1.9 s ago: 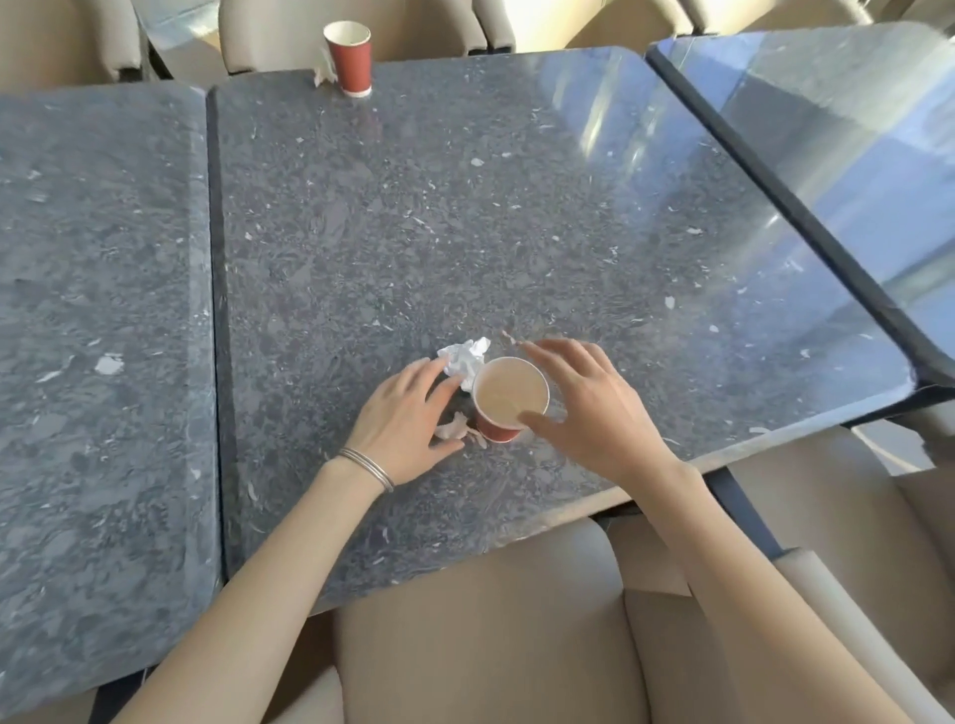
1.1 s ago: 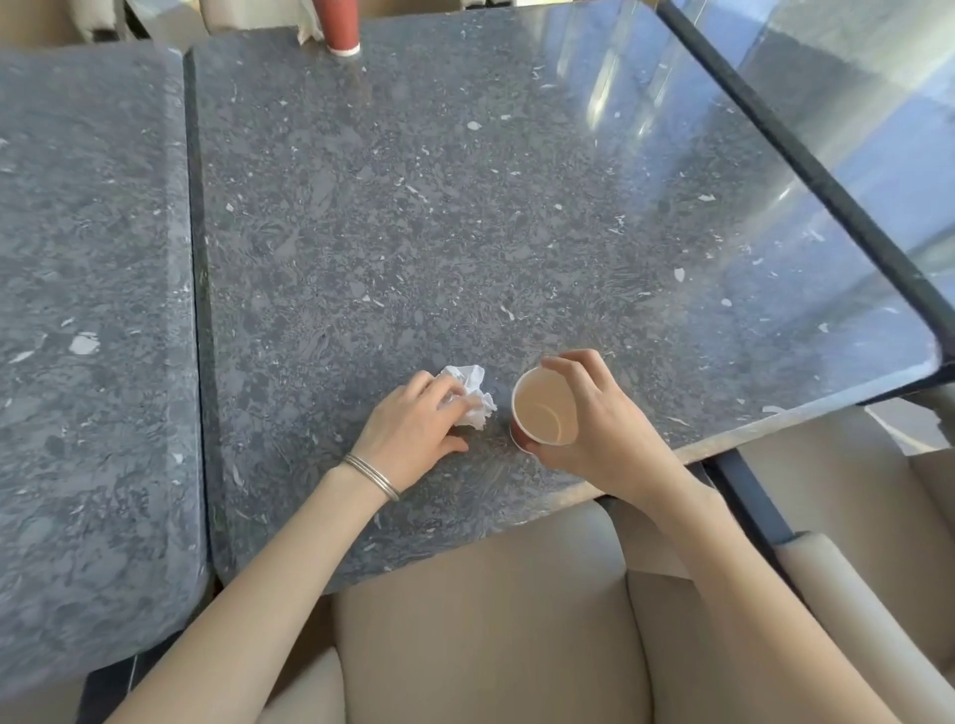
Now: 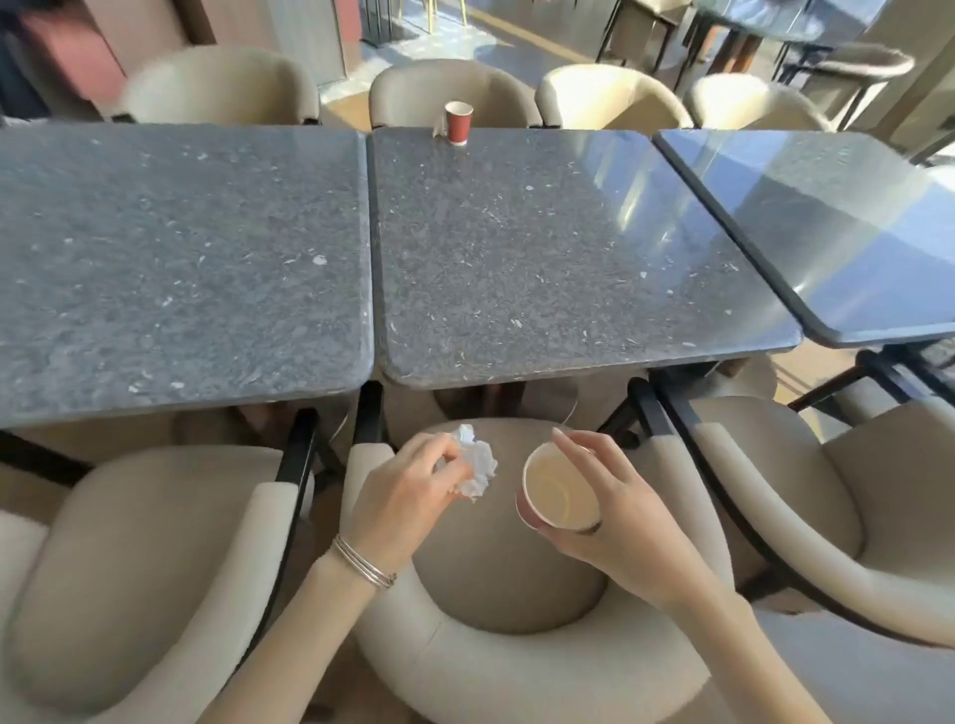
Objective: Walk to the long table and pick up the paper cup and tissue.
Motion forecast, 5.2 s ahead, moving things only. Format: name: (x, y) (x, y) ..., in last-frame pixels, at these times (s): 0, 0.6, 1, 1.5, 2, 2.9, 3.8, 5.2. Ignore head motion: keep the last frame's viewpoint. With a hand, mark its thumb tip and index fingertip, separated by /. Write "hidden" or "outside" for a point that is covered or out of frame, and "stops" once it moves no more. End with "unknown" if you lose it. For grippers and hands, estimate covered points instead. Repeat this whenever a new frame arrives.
red paper cup: (557, 490) outside outside hidden outside outside outside outside
crumpled white tissue: (472, 463) outside outside hidden outside outside outside outside
left hand: (449, 498)/(457, 482) outside outside unknown
right hand: (535, 523)/(548, 426) outside outside unknown

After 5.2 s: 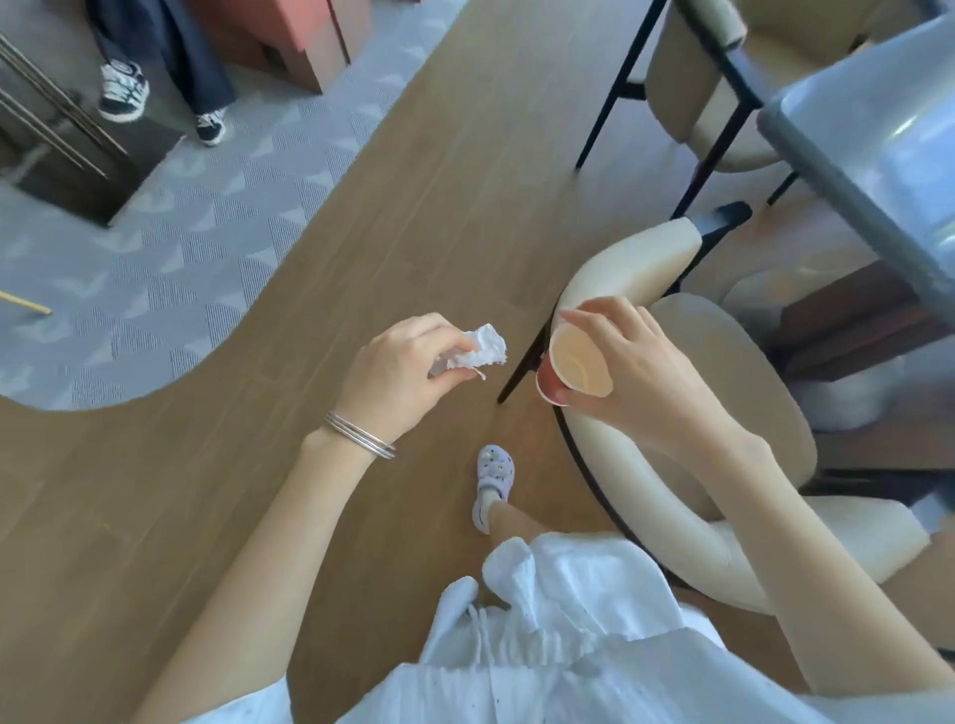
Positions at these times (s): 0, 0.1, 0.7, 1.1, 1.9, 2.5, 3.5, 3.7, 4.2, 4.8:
red paper cup: (571, 363) (577, 299) (583, 77) outside outside outside outside outside outside outside
crumpled white tissue: (479, 349) (489, 282) (519, 51) outside outside outside outside outside outside outside
left hand: (470, 374)/(465, 353) (479, 306)/(476, 285) (506, 71)/(509, 52) outside outside outside outside outside outside outside
right hand: (554, 387)/(560, 307) (558, 324)/(572, 247) (559, 94)/(598, 30) outside outside outside outside outside outside outside

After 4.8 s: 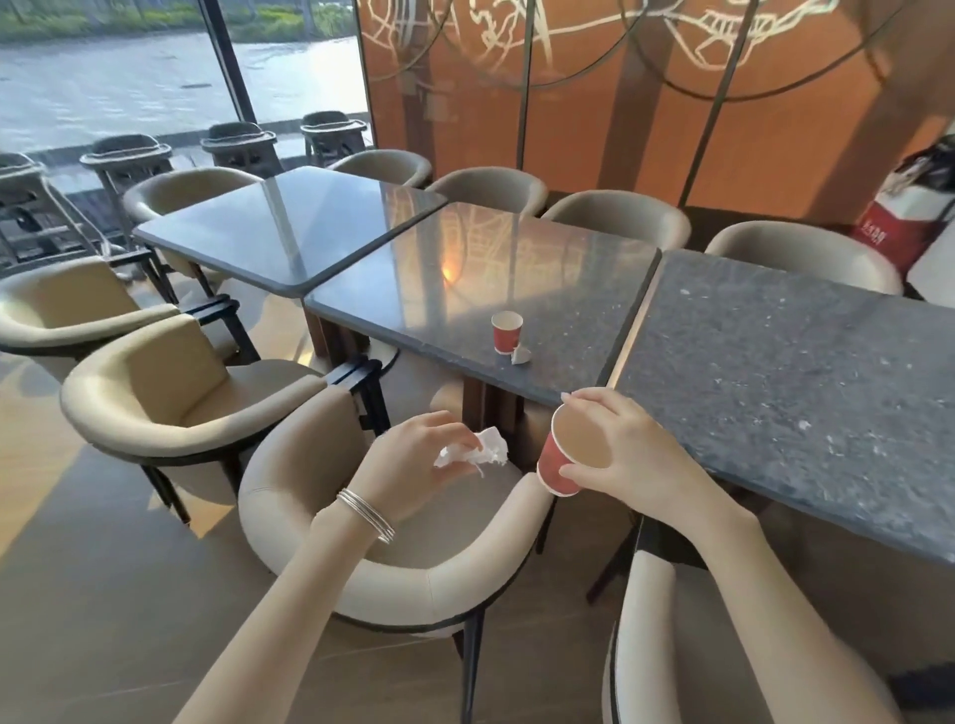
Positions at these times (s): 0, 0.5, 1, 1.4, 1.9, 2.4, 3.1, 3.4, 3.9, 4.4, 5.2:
red paper cup: (571, 448) (541, 333) (521, 289) (521, 285) (508, 302) (520, 319) (551, 330) stops
crumpled white tissue: (479, 449) (468, 353) (466, 327) (478, 331) (486, 337) (497, 342) (522, 353) (520, 344) (512, 338) (516, 347) (512, 353)
red paper cup: (506, 333) (506, 333) (506, 333) (506, 333) (506, 333) (506, 333) (506, 333) (506, 333) (506, 333) (506, 333) (544, 344)
left hand: (483, 466)/(479, 453) (465, 365)/(465, 353) (463, 334)/(464, 325) (477, 337)/(475, 331) (487, 342)/(484, 337) (498, 346)/(495, 340) (527, 366)/(524, 349) (518, 351)/(519, 339) (520, 346)/(517, 346) (528, 367)/(526, 343) (519, 362)/(521, 352)
right hand: (557, 465)/(558, 386) (528, 346)/(536, 290) (510, 302)/(520, 258) (516, 299)/(520, 264) (505, 316)/(501, 287) (518, 332)/(511, 305) (544, 343)/(542, 316) stops

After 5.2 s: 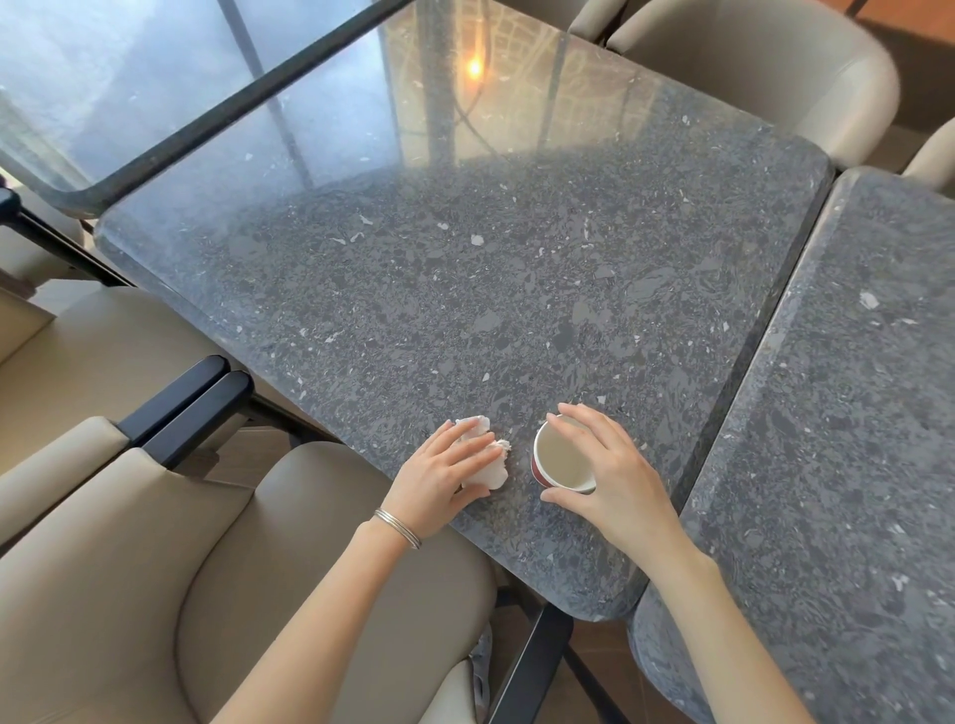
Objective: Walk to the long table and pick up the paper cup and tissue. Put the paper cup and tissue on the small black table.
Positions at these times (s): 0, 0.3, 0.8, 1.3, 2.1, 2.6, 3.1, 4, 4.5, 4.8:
red paper cup: (561, 455) (559, 463) (547, 541) outside hidden hidden hidden hidden hidden hidden
crumpled white tissue: (482, 449) (486, 459) (467, 516) outside outside hidden hidden hidden hidden hidden
red paper cup: (549, 464) (549, 472) (531, 556) outside hidden hidden hidden hidden hidden hidden
crumpled white tissue: (491, 470) (491, 471) (466, 530) outside hidden hidden hidden hidden hidden hidden
left hand: (491, 481)/(502, 445) (490, 475)/(497, 453) (456, 542)/(473, 517) outside unknown
right hand: (542, 495)/(549, 414) (539, 500)/(547, 420) (519, 576)/(540, 491) outside unknown

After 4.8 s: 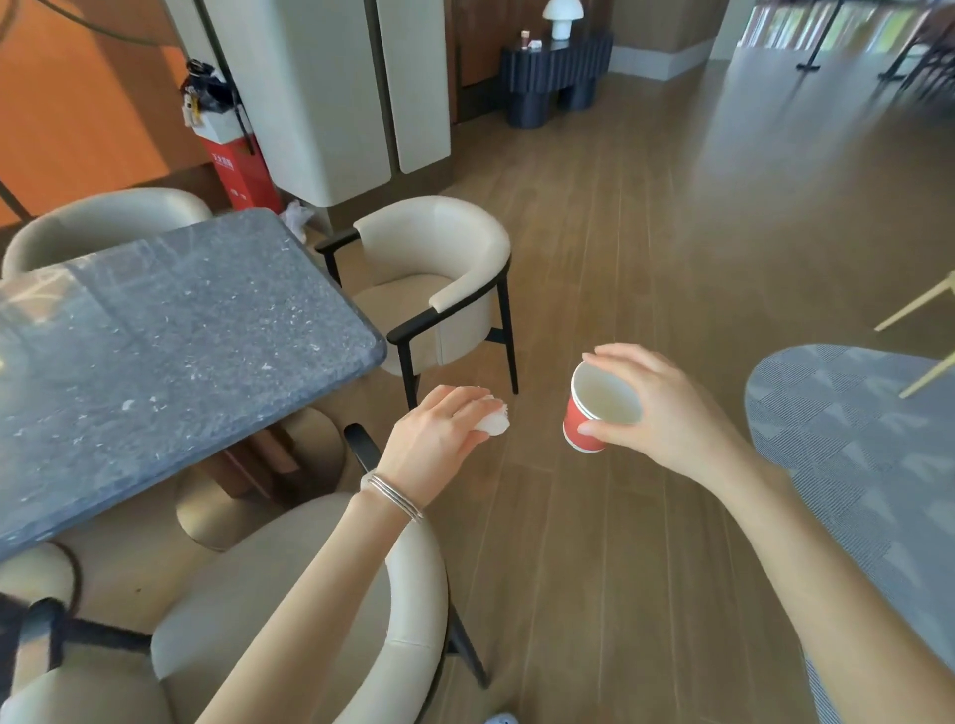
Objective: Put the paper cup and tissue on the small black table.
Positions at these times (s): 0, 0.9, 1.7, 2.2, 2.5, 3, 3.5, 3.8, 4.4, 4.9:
red paper cup: (600, 405) (630, 191) (595, 112) (600, 94) (603, 69) (588, 70) (568, 51) (561, 45) (548, 27) (536, 12)
crumpled white tissue: (492, 421) (561, 222) (551, 134) (562, 117) (571, 93) (561, 94) (544, 69) (538, 65) (528, 45) (519, 26)
red paper cup: (583, 425) (623, 204) (589, 121) (595, 101) (599, 76) (585, 75) (564, 55) (558, 50) (546, 31) (533, 16)
crumpled white tissue: (494, 424) (562, 223) (551, 135) (563, 118) (571, 94) (561, 95) (544, 70) (538, 65) (529, 45) (520, 26)
left hand: (482, 434)/(496, 407) (554, 229)/(563, 211) (546, 141)/(553, 126) (558, 125)/(563, 112) (565, 100)/(572, 87) (556, 102)/(562, 90) (541, 75)/(544, 65) (535, 70)/(537, 61) (526, 49)/(529, 42) (516, 30)/(520, 23)
right hand: (578, 423)/(584, 350) (619, 200)/(616, 161) (586, 118)/(587, 93) (593, 99)/(592, 79) (597, 73)/(596, 55) (582, 73)/(581, 59) (562, 53)/(562, 42) (556, 48)/(556, 37) (544, 29)/(544, 20) (532, 15)/(535, 5)

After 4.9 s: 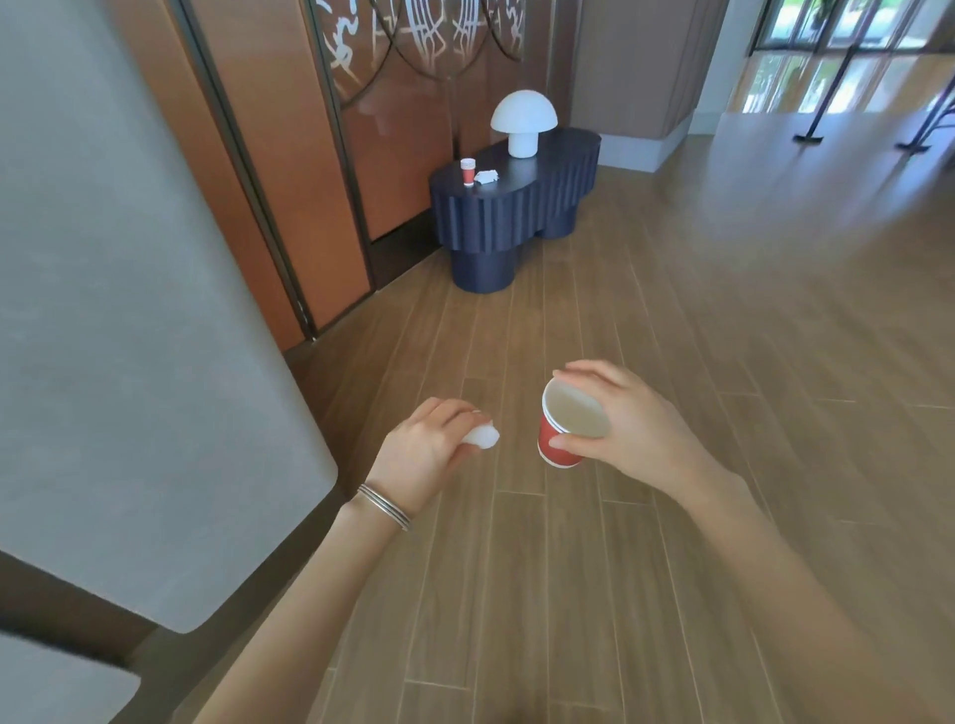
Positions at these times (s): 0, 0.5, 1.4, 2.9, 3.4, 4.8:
red paper cup: (570, 419) (549, 306) (507, 170) (488, 114) (475, 113) (462, 157)
crumpled white tissue: (482, 436) (484, 327) (468, 192) (466, 130) (458, 131) (451, 159)
red paper cup: (558, 439) (540, 319) (502, 178) (485, 118) (473, 117) (462, 158)
crumpled white tissue: (483, 437) (485, 328) (469, 192) (467, 131) (459, 131) (452, 159)
left hand: (470, 455)/(484, 427) (481, 332)/(487, 316) (465, 199)/(468, 184) (465, 133)/(467, 127) (457, 132)/(458, 127) (452, 158)/(452, 157)
right hand: (550, 439)/(552, 367) (533, 316)/(536, 276) (498, 176)/(499, 154) (483, 117)/(483, 105) (472, 116)/(472, 106) (463, 161)/(459, 153)

